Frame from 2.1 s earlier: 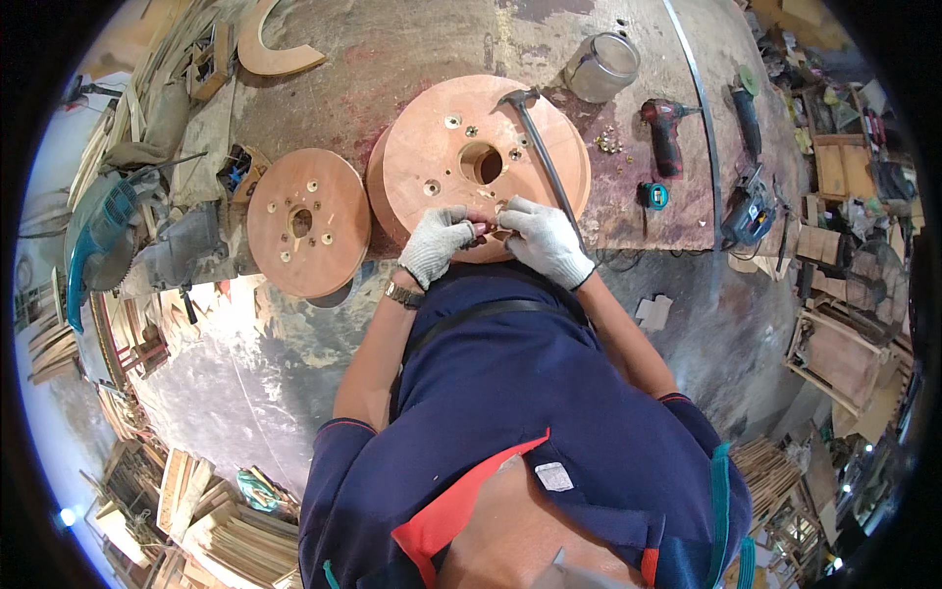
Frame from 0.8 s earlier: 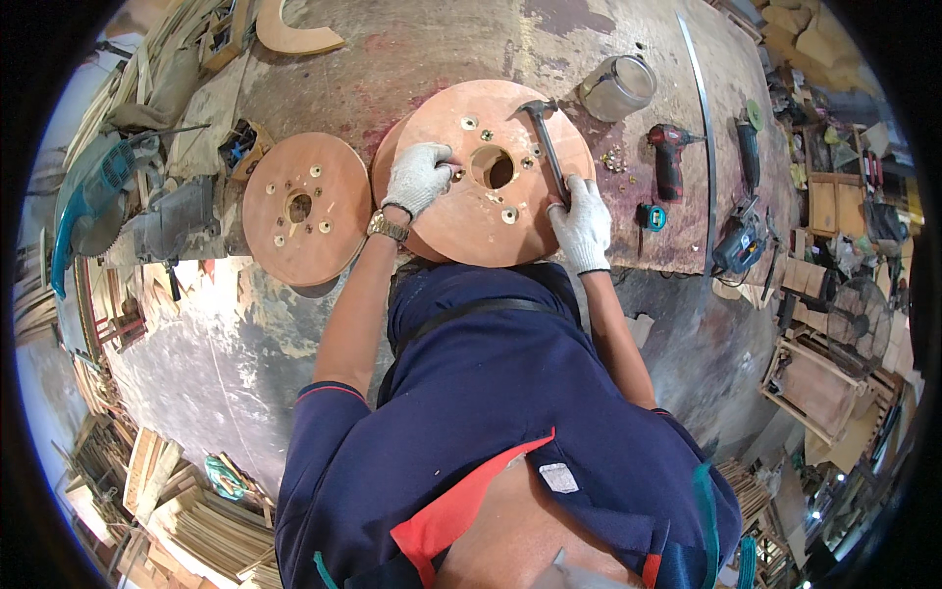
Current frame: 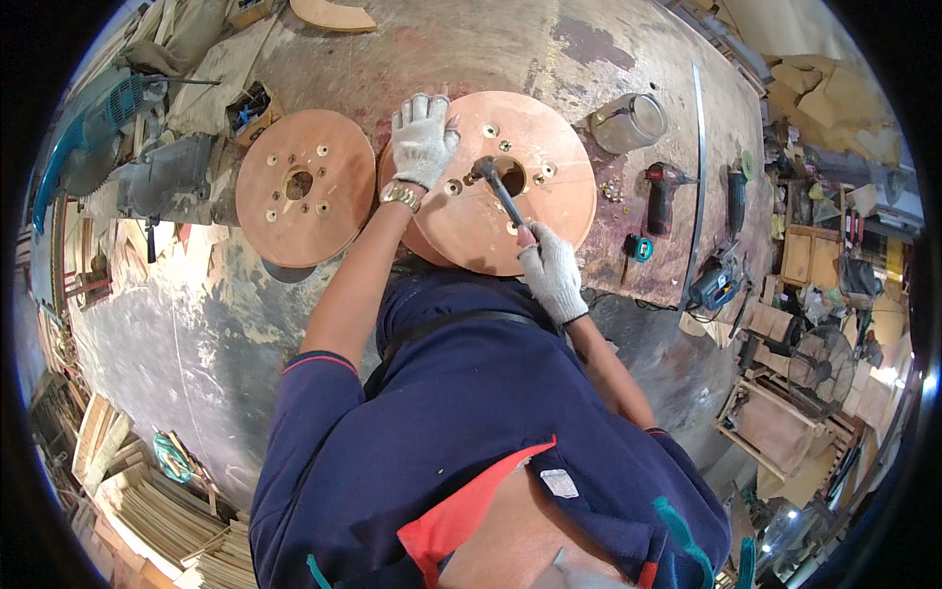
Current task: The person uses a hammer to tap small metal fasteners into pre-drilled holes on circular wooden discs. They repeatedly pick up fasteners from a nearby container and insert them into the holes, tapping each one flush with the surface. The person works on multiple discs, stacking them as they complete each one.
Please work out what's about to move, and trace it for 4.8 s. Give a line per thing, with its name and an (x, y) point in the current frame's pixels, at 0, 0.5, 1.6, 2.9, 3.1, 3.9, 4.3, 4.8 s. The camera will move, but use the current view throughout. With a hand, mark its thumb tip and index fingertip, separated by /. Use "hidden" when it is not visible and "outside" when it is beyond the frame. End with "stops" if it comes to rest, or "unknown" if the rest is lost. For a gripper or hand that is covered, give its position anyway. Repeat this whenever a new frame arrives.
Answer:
claw hammer: (505, 199) (512, 183) (600, 252) (535, 184) (563, 180) (617, 197) (612, 210) (533, 194)
left hand: (454, 122)/(443, 101) (447, 120)/(434, 91) (446, 121)/(433, 102) (447, 112)/(433, 95) (440, 115)/(427, 96) (444, 142)/(425, 110) (489, 228)/(494, 215) (504, 254)/(508, 244)
right hand: (519, 231)/(528, 236) (525, 221)/(532, 224) (538, 239)/(540, 236) (541, 218)/(550, 225) (560, 215)/(561, 227) (605, 216)/(610, 216) (571, 235)/(568, 229) (515, 238)/(510, 247)

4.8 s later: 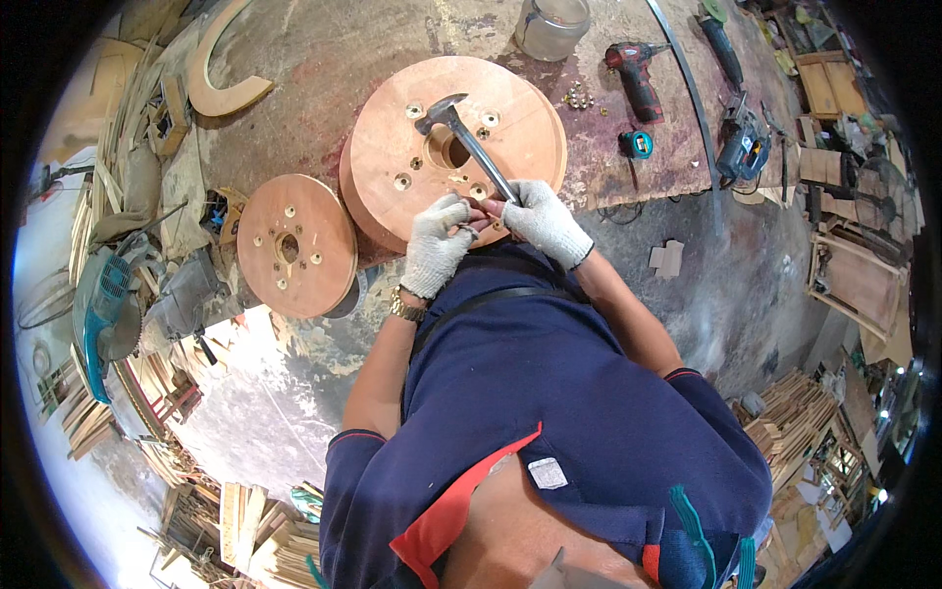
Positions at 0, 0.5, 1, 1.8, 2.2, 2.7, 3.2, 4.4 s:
claw hammer: (478, 153) (506, 131) (489, 134) (498, 134) stops
small metal fastener: (483, 218) (447, 202) (428, 192) hidden hidden hidden hidden hidden
left hand: (480, 224)/(481, 213) (449, 207)/(448, 200) (422, 193)/(428, 187) (378, 245)/(392, 253) (418, 256)/(422, 263) (446, 267)/(438, 263) (455, 266)/(448, 272) (458, 265)/(456, 260)
right hand: (485, 203)/(489, 212) (501, 175)/(502, 177) (494, 176)/(502, 186) (496, 172)/(503, 184) (496, 173)/(504, 183) (502, 168)/(508, 179) stops

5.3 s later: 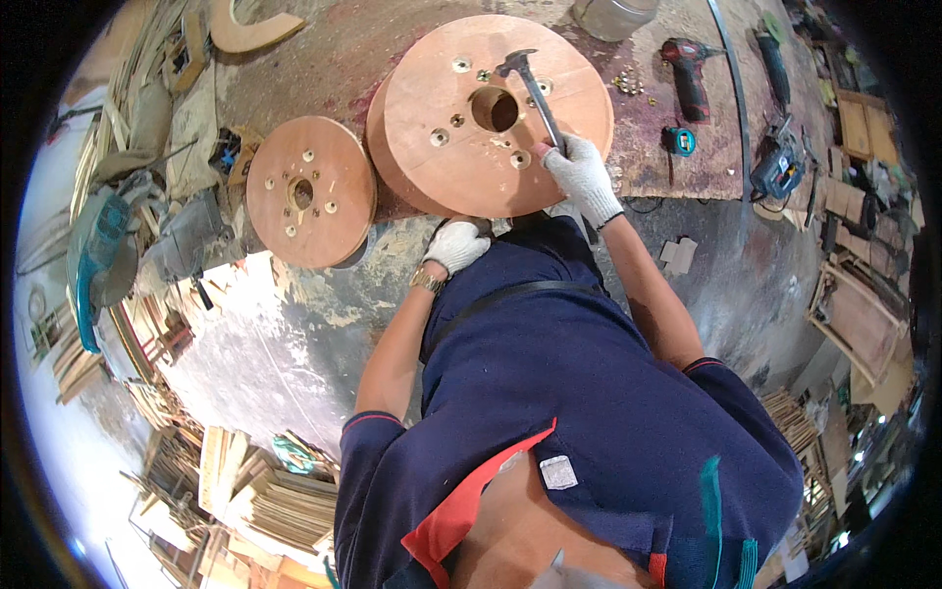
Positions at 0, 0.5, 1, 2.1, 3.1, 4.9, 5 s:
claw hammer: (542, 106) (533, 102) (530, 104) (531, 105) (575, 162) (585, 142) (613, 173)
left hand: (488, 241)/(476, 236) (497, 153)/(497, 158) (493, 153)/(497, 147) (501, 172)/(504, 139) (470, 80)/(442, 55) (472, 82)/(451, 58) (473, 84)/(451, 59)
right hand: (536, 146)/(544, 159) (533, 143)/(538, 157) (529, 147)/(538, 156) (531, 146)/(538, 156) (573, 195)/(592, 192) (580, 192)/(582, 191) (583, 204)/(584, 196)

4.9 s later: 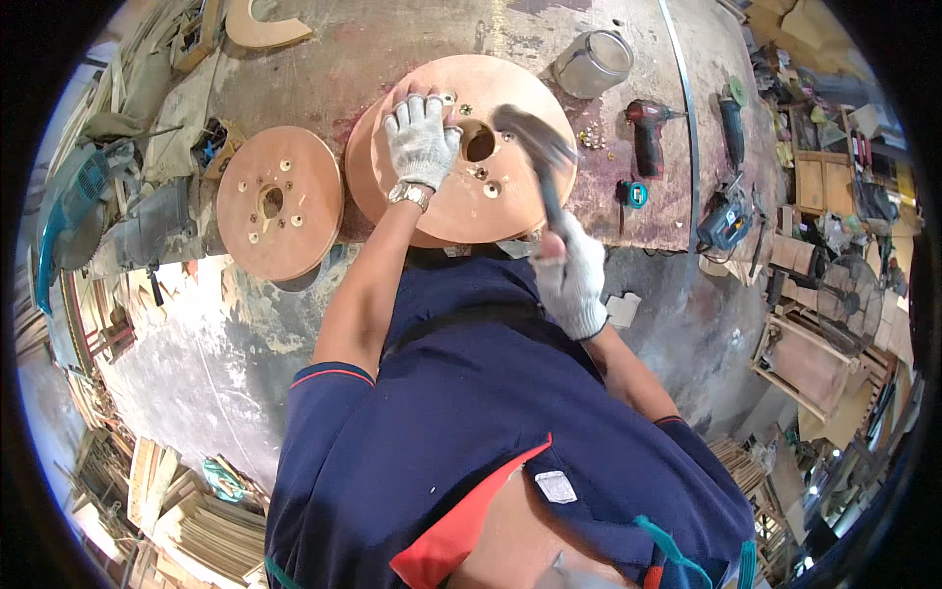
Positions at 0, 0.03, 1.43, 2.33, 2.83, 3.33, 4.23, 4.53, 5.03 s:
claw hammer: (546, 180) (569, 209) (592, 187) (592, 187) (592, 187) (599, 165) (543, 212) (546, 218) (578, 184)
round wooden disc with holes: (474, 141) (474, 141) (375, 180) (275, 194) stops
small metal fastener: hidden hidden hidden hidden hidden hidden (503, 136) (503, 139) (521, 144)
left hand: (451, 116)/(437, 90) (452, 118)/(437, 92) (298, 215)/(307, 213) (258, 227)/(246, 236) (257, 220)/(249, 215) (372, 178)/(374, 174) (500, 135)/(493, 133) (500, 137)/(493, 137) (499, 171)/(489, 156)
right hand: (537, 225)/(538, 225) (539, 234)/(540, 229) (475, 203)/(488, 180) (590, 155)/(611, 156) (599, 133)/(604, 146) (591, 138)/(589, 141) (535, 194)/(530, 195) (555, 225)/(536, 236) (570, 206)/(561, 211)

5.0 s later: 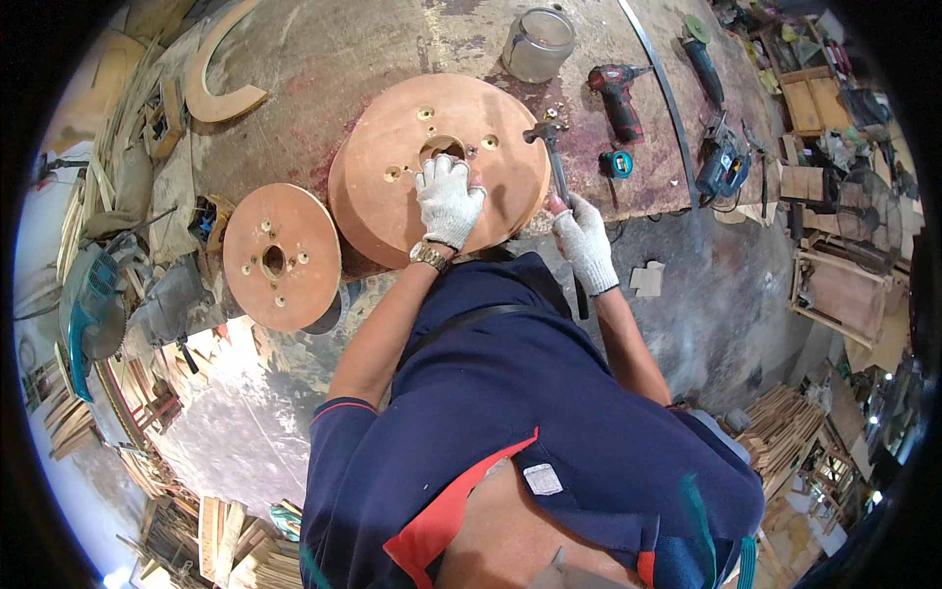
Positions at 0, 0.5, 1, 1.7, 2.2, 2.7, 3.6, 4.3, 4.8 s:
claw hammer: (558, 174) (603, 123) (702, 177) (524, 135) (567, 170) (556, 214) (569, 215) (549, 154) (589, 152)
round wooden disc with holes: (443, 158) (460, 161) (460, 158) stops
left hand: (477, 182)/(463, 170) (480, 189)/(466, 165) (480, 187)/(465, 161) (481, 180)/(465, 158) (475, 174)/(460, 151) (556, 126)/(557, 112) (439, 120)/(436, 116) (442, 111)/(428, 106) (411, 102)/(389, 87)
right hand: (551, 199)/(547, 206) (588, 182)/(582, 174) (595, 188)/(595, 184) (543, 189)/(553, 180) (568, 199)/(571, 210) (567, 236)/(562, 252) (574, 235)/(575, 250) (551, 189)/(550, 190) (514, 167)/(521, 163)

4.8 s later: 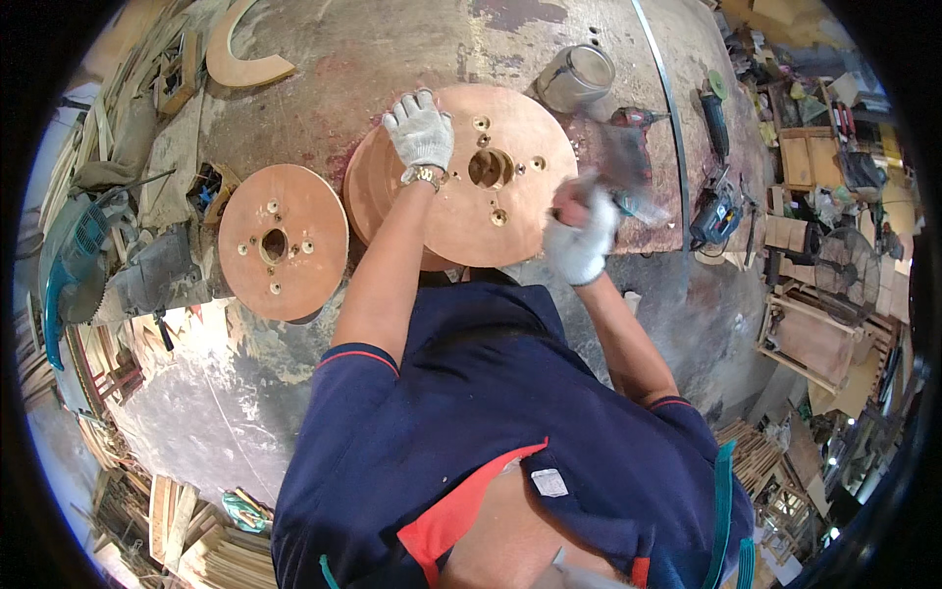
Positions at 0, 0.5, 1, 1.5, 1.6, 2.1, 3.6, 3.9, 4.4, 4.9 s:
claw hammer: (606, 188) (511, 160) (511, 137) (534, 169) (507, 165) (580, 208) (586, 229) (591, 203) (482, 172) (490, 168)
small metal fastener: hidden hidden hidden hidden hidden hidden (477, 199) (466, 181) (453, 174) (457, 175)
left hand: (437, 108)/(418, 90) (437, 113)/(420, 93) (431, 107)/(415, 94) (432, 110)/(419, 100) (430, 109)/(417, 99) (459, 108)/(443, 87) (474, 194)/(466, 191) (467, 184)/(463, 181) (446, 177)/(447, 169) (450, 177)/(450, 170)
right hand: (540, 193)/(545, 190) (531, 190)/(536, 187) (533, 194)/(539, 186) (533, 207)/(540, 204) (526, 202)/(532, 204) (574, 234)/(570, 245) (583, 249)/(577, 265) (566, 235)/(564, 241) (488, 213)/(496, 206) (494, 210)/(498, 207)

